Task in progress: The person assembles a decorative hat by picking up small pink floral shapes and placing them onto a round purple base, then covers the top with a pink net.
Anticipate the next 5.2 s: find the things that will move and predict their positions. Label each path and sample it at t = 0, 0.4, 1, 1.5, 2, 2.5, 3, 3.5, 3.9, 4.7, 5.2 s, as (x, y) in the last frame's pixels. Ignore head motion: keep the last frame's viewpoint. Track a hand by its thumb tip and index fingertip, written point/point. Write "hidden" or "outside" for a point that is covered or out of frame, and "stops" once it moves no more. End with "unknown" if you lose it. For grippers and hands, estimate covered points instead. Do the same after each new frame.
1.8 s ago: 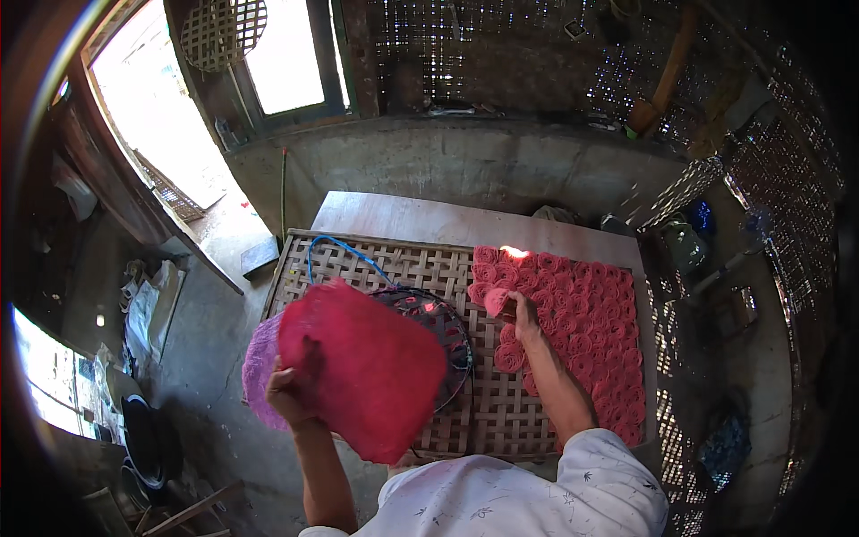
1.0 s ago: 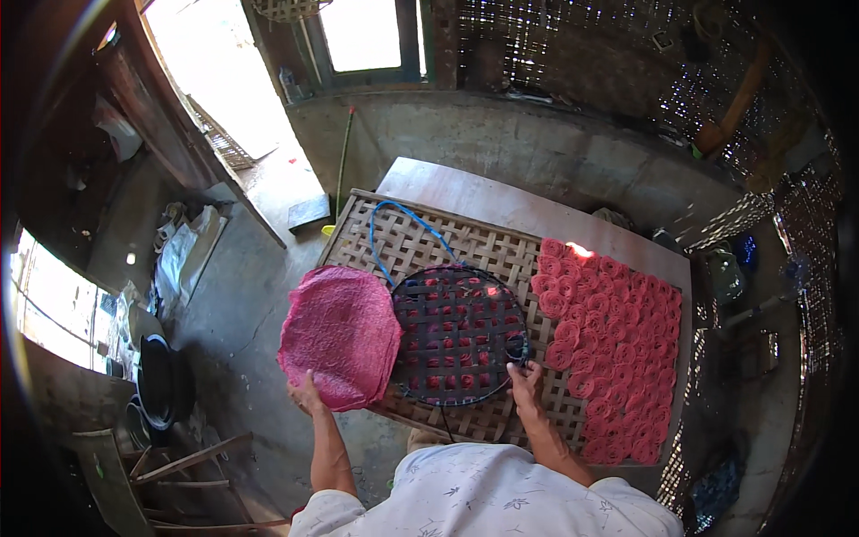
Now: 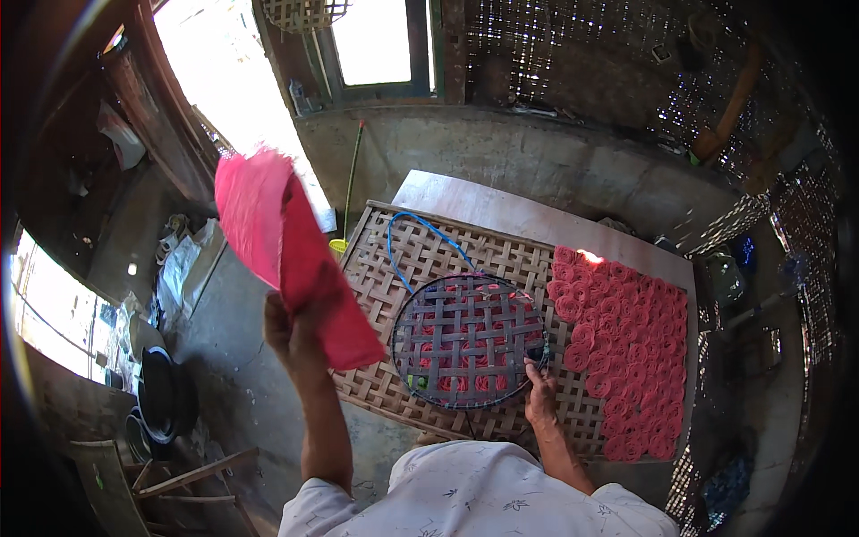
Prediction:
pink round net: (293, 255) (410, 316) (442, 338) (440, 330) (432, 276) (402, 238) (357, 171) (278, 262) (249, 359) (318, 535) (317, 532)
black woven round tray: (468, 341) (484, 333) (479, 340) (482, 342) (458, 280) (411, 244) (366, 173) (284, 263) (252, 363) outside outside
green plastic cup: hidden hidden hidden hidden (422, 382) (422, 382) (422, 382) (422, 382) (420, 368) (539, 327) (489, 309)
blue plastic cup: (536, 352) (536, 352) (536, 352) (536, 352) (536, 352) (536, 352) (536, 352) (536, 352) (536, 352) (538, 342) (562, 329)
left hand: (310, 301)/(299, 290) (378, 344)/(381, 334) (425, 382)/(432, 376) (474, 391)/(479, 364) (414, 301)/(426, 285) (370, 232)/(367, 228) (314, 218)/(316, 206) (261, 342)/(255, 335) (245, 435)/(235, 427) outside outside
right hand: (530, 367)/(526, 360) (523, 364)/(519, 357) (523, 364)/(520, 356) (528, 350)/(518, 348) (499, 387)/(504, 373) (499, 386)/(505, 371) (500, 383)/(505, 369) (456, 387)/(461, 365) (419, 378)/(417, 354) (528, 334)/(533, 326) (562, 307)/(545, 319)

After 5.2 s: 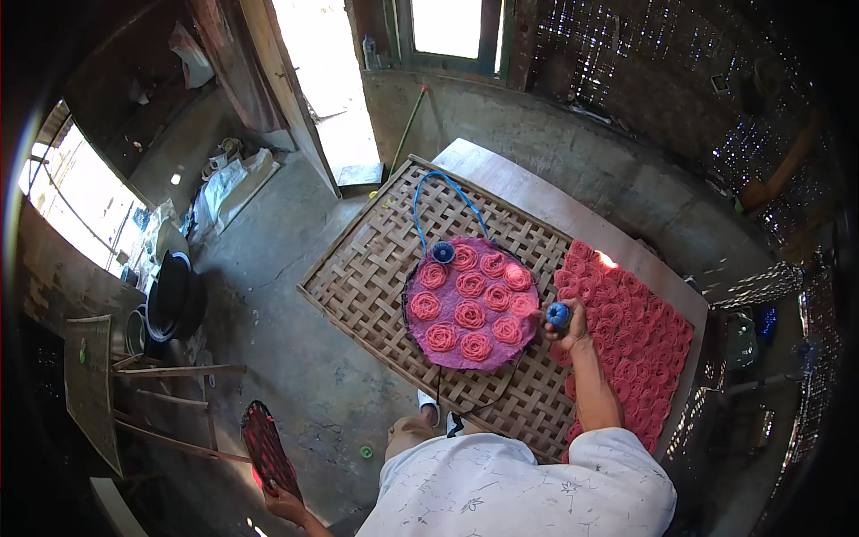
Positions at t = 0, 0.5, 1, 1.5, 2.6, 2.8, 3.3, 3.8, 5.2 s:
pink round net: (270, 454) (282, 459) (295, 490) (301, 453) outside outside outside outside hidden
black woven round tray: (270, 454) (277, 456) (283, 481) (281, 460) hidden hidden hidden hidden hidden
green plastic cup: (495, 278) (450, 244) hidden hidden (364, 526) outside (358, 514) outside hidden
blue plastic cup: (557, 315) (446, 247) (456, 238) (396, 287) outside outside hidden hidden hidden
blue plastic cup: (443, 252) (451, 247) (458, 243) (403, 289) outside outside outside outside hidden
left hand: (269, 482)/(262, 483) (281, 488)/(276, 486) (286, 507)/(300, 513) (304, 499)/(295, 495) outside outside outside outside (469, 323)/(464, 308)
right hand: (566, 300)/(546, 306) (443, 254)/(452, 231) (450, 244)/(460, 236) (404, 276)/(404, 268) outside outside (376, 535)/(350, 526) (404, 455)/(412, 449) (499, 335)/(499, 324)

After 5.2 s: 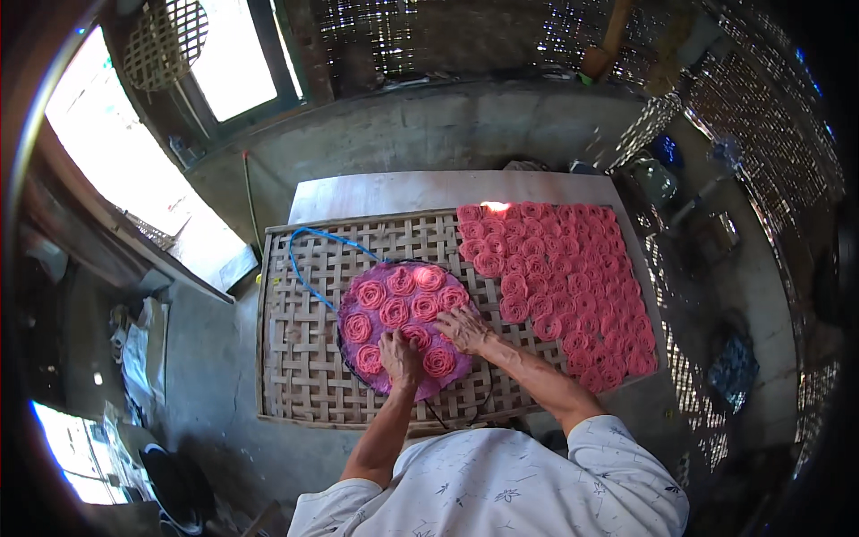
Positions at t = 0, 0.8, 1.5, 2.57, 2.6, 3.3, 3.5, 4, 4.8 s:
pink rosette: (452, 326) (498, 329) (517, 328) stops
pink rosette: (415, 338) (415, 340) (413, 340) (536, 345) (539, 345) (550, 345) stops
pink rosette: (439, 361) (439, 361) (439, 361) (439, 361) (439, 361) (439, 365) (440, 365) (431, 369) (521, 343)
left hand: (414, 343)/(400, 335) (406, 338)/(399, 332) (402, 333)/(402, 337) (449, 373)/(455, 355) (438, 364)/(442, 346) (432, 352)/(428, 351) (434, 348)/(427, 350) (437, 378)/(436, 370) (391, 385)/(392, 367)
right hand: (446, 335)/(439, 326) (511, 338)/(510, 334) (523, 328)/(529, 308) (531, 346)/(528, 348) (538, 344)/(535, 345) (524, 353)/(528, 351) (460, 367)/(462, 353) (446, 374)/(441, 363) (521, 361)/(519, 351)

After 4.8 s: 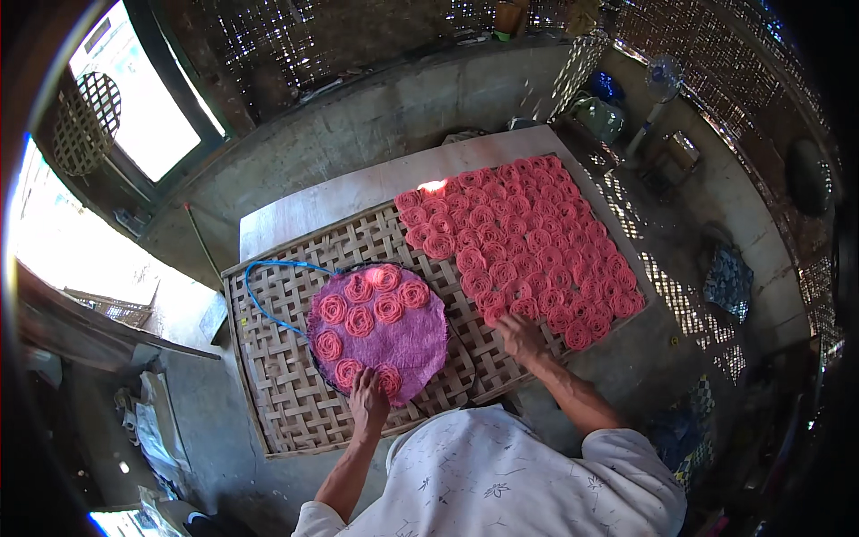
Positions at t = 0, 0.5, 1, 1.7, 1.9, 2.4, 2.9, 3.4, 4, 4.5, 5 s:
pink rosette: (387, 380) (386, 380) (388, 382) (402, 396) (448, 377) (540, 321) stops
pink rosette: (349, 373) (349, 373) (349, 373) (349, 373) (351, 368) (347, 373) (352, 374) (413, 383) (461, 348) (557, 341) (557, 345)
left hand: (380, 391)/(375, 373) (381, 377)/(372, 367) (381, 372)/(378, 374) (402, 399)/(396, 388) (353, 375)/(340, 365) (341, 378)/(331, 371) (349, 375)/(342, 373) (398, 375)/(394, 367) (446, 378)/(442, 358) (402, 301)/(405, 284) (393, 287)/(392, 280)
right hand: (502, 333)/(496, 323) (503, 333)/(503, 327) (510, 330)/(507, 323) (420, 401)/(418, 391) (460, 377)/(457, 378) (541, 340)/(540, 333) (541, 341)/(543, 335) (414, 356)/(416, 375) (471, 343)/(467, 340) (563, 338)/(561, 340) (562, 352)/(570, 341)

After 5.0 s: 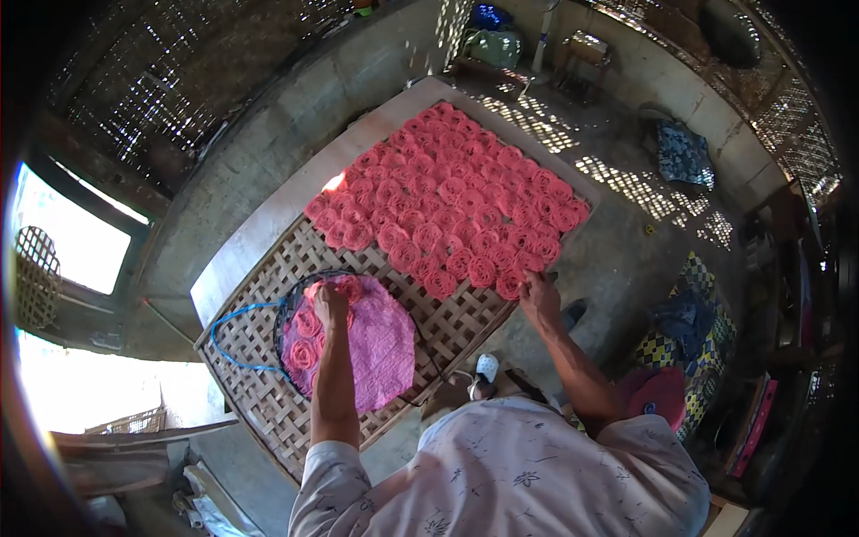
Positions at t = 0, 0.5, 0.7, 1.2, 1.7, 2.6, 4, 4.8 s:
pink rosette: (349, 289) (354, 289) (355, 286) (358, 291) (356, 305) (476, 279) (457, 287) hidden
pink rosette: hidden hidden hidden hidden hidden (344, 315) (421, 330) (491, 298)
pink rosette: (310, 343) (310, 343) (310, 343) (310, 343) (310, 343) (310, 343) (310, 343) (334, 346)
left hand: (338, 291)/(334, 285) (343, 283)/(339, 286) (345, 283)/(341, 284) (355, 296)/(353, 294) (354, 286)/(357, 290) (341, 315)/(331, 313) (419, 375)/(415, 357) (328, 348)/(321, 340)
right hand: (521, 287)/(526, 273) (408, 335)/(405, 314) (370, 333)/(362, 307) (375, 328)/(367, 301) (346, 315)/(351, 287) (478, 269)/(478, 273) (423, 320)/(422, 322) (497, 300)/(501, 286)

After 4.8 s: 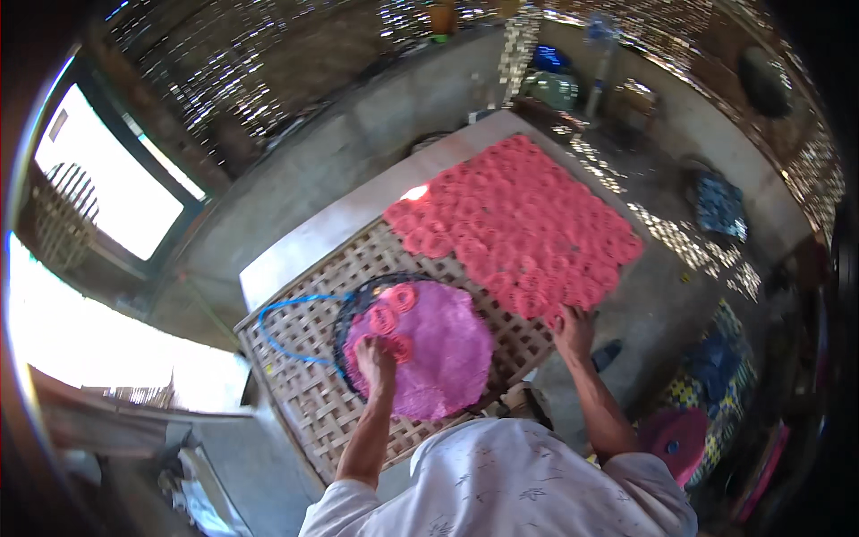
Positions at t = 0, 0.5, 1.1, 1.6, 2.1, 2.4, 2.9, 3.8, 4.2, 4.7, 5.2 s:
purple round net base: (420, 349) (420, 349) (420, 349) (431, 368) (431, 365) (434, 367) (437, 367) (437, 368) (434, 369) (397, 343) (377, 360)
pink rosette: (556, 317) (529, 304) (529, 304) (529, 304) (529, 304) (529, 304) (529, 304) hidden hidden hidden hidden
pink rosette: (397, 349) (398, 351) (402, 358) (413, 386) (436, 409) (445, 403) (522, 344) (537, 326) stops
left hand: (385, 352)/(379, 343) (394, 344)/(385, 343) (406, 361)/(406, 359) (416, 404)/(415, 397) (441, 422)/(443, 411) (444, 407)/(446, 399) (491, 400)/(499, 380) (375, 363)/(364, 355) (369, 359)/(366, 358) (330, 341)/(325, 338) (354, 405)/(333, 402)
right hand: (558, 320)/(563, 307) (508, 338)/(508, 328) (486, 352)/(485, 342) (463, 376)/(458, 360) (457, 378)/(456, 363) (462, 375)/(471, 390) (521, 342)/(518, 342) (523, 342)/(527, 332) (492, 343)/(499, 330) (459, 310)/(464, 299) (446, 353)/(455, 357)

